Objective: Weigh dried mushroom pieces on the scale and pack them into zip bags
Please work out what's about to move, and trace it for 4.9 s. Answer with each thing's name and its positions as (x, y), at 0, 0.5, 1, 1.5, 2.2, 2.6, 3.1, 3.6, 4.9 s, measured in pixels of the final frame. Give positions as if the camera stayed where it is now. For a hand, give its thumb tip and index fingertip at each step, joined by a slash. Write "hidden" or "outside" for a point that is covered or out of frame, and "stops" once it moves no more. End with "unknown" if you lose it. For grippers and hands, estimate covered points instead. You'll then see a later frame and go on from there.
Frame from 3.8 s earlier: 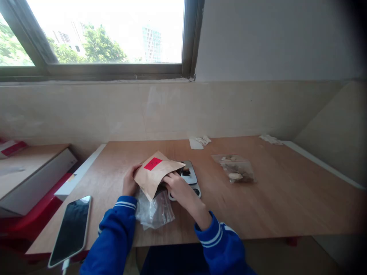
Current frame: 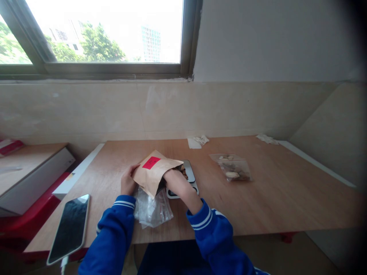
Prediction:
brown paper pouch with red label: (154, 172) (150, 160) (140, 150) (136, 149) stops
clear zip bag with red seal: (154, 206) (154, 206) (154, 206) (154, 206) (154, 206) (154, 206) (153, 198) (156, 194) (154, 179)
dried mushroom pieces: hidden (180, 155) (188, 167) stops
left hand: (140, 174)/(140, 166) (141, 174)/(138, 166) (138, 171)/(134, 167) (138, 169)/(131, 164) (138, 169)/(131, 163) (128, 172)/(120, 164) (164, 196)/(161, 187) (160, 191)/(161, 185) (146, 178)/(144, 172)

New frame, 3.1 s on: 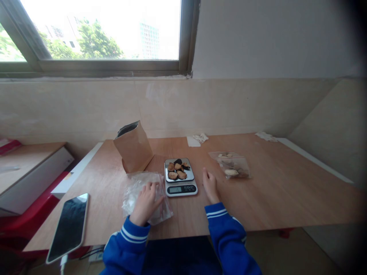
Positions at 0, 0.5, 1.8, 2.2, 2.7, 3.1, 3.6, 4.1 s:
clear zip bag with red seal: (151, 197) (153, 192) (152, 179) (152, 178) (152, 179) stops
dried mushroom pieces: (185, 167) (185, 167) (185, 167) (185, 167) (185, 172) (189, 172) (192, 168) (173, 163)
left hand: (163, 194)/(160, 186) (159, 190)/(159, 183) (144, 176)/(143, 171) (146, 176)/(144, 171) (146, 176)/(144, 172) (146, 176)/(145, 171) (147, 176)/(145, 171) (150, 177)/(148, 171)
right hand: (205, 168)/(205, 180) (190, 174)/(191, 182) (186, 170)/(185, 159) (181, 171)/(181, 160) (181, 174)/(182, 164) (186, 172)/(185, 164) (190, 169)/(189, 162) (169, 166)/(168, 155)

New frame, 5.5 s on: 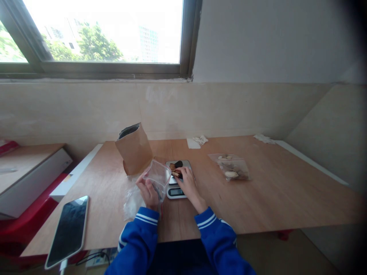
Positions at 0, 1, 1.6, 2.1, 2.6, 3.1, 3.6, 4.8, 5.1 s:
clear zip bag with red seal: (156, 183) (156, 182) (157, 181) (157, 181) (156, 182) (156, 182) (153, 180) (188, 188) (187, 192)
dried mushroom pieces: (177, 173) (166, 167) hidden hidden hidden hidden hidden hidden hidden
dried mushroom pieces: (175, 165) hidden (173, 166) (179, 166) (166, 162) hidden hidden hidden hidden
right hand: (177, 176)/(175, 171) (163, 169)/(164, 173) (170, 168)/(171, 160) (179, 168)/(174, 162) (163, 165)/(163, 154) (167, 162)/(164, 159) (158, 187)/(157, 174) (200, 174)/(189, 172) (208, 175)/(197, 181)

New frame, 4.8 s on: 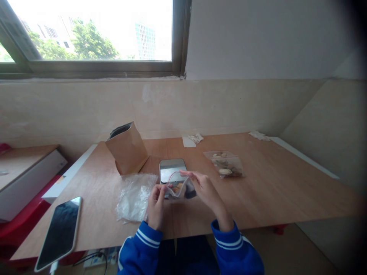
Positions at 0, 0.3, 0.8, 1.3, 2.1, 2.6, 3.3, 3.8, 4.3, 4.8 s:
clear zip bag with red seal: (179, 187) (180, 191) (178, 191) (180, 191) (180, 191) (181, 192) (181, 194) stops
left hand: (164, 187)/(168, 188) (161, 182)/(164, 187) (161, 184)/(164, 182) (161, 185)/(162, 185) (164, 186)/(164, 185) (165, 187)/(164, 186) (169, 188)/(169, 188) (168, 188)/(168, 187) (173, 189)/(172, 188) (172, 189)/(170, 190)
right hand: (191, 173)/(181, 171) (200, 174)/(190, 179) (198, 180)/(195, 180) (201, 181)/(197, 180) (200, 181)/(196, 179) (199, 181)/(197, 181) (195, 183)/(193, 183) (195, 183)/(194, 184) (191, 186)/(190, 186) (191, 186)/(190, 188)

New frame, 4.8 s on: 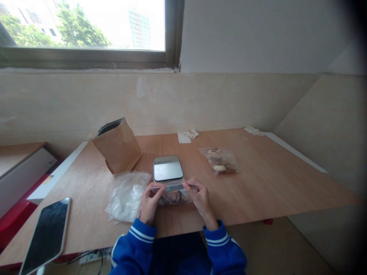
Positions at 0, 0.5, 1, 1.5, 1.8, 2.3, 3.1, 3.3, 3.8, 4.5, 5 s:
left hand: (164, 188)/(163, 188) (169, 191)/(168, 190) (167, 190)/(167, 190) (168, 191)/(166, 192) (171, 194)/(170, 193) (172, 195)/(170, 193) (171, 193)/(170, 191) (173, 195)/(171, 191) (172, 194)/(171, 195) (168, 192)/(169, 192) (157, 186)/(162, 186)
right hand: (184, 184)/(183, 186) (181, 187)/(179, 188) (181, 188)/(179, 190) (180, 188)/(179, 189) (181, 189)/(177, 191) (178, 191)/(177, 191) (178, 191)/(178, 192) (177, 191)/(177, 191) (175, 194)/(175, 194) (179, 189)/(179, 191) (190, 181)/(186, 183)

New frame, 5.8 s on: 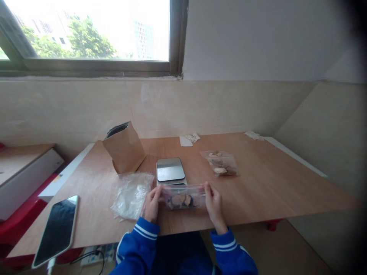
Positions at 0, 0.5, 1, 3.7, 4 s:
brown paper pouch with red label: (125, 148) (125, 148) (127, 148) (148, 180) (146, 178)
clear zip bag with red seal: (182, 197) (228, 180) stops
left hand: (162, 186)/(168, 187) (130, 176)/(116, 169) (129, 169)/(125, 168) (130, 175)/(130, 168) (130, 175)/(130, 168)
right hand: (206, 183)/(201, 189) (242, 161)/(243, 167) (216, 178)/(224, 169) (141, 188)/(138, 176) (149, 190)/(140, 186)

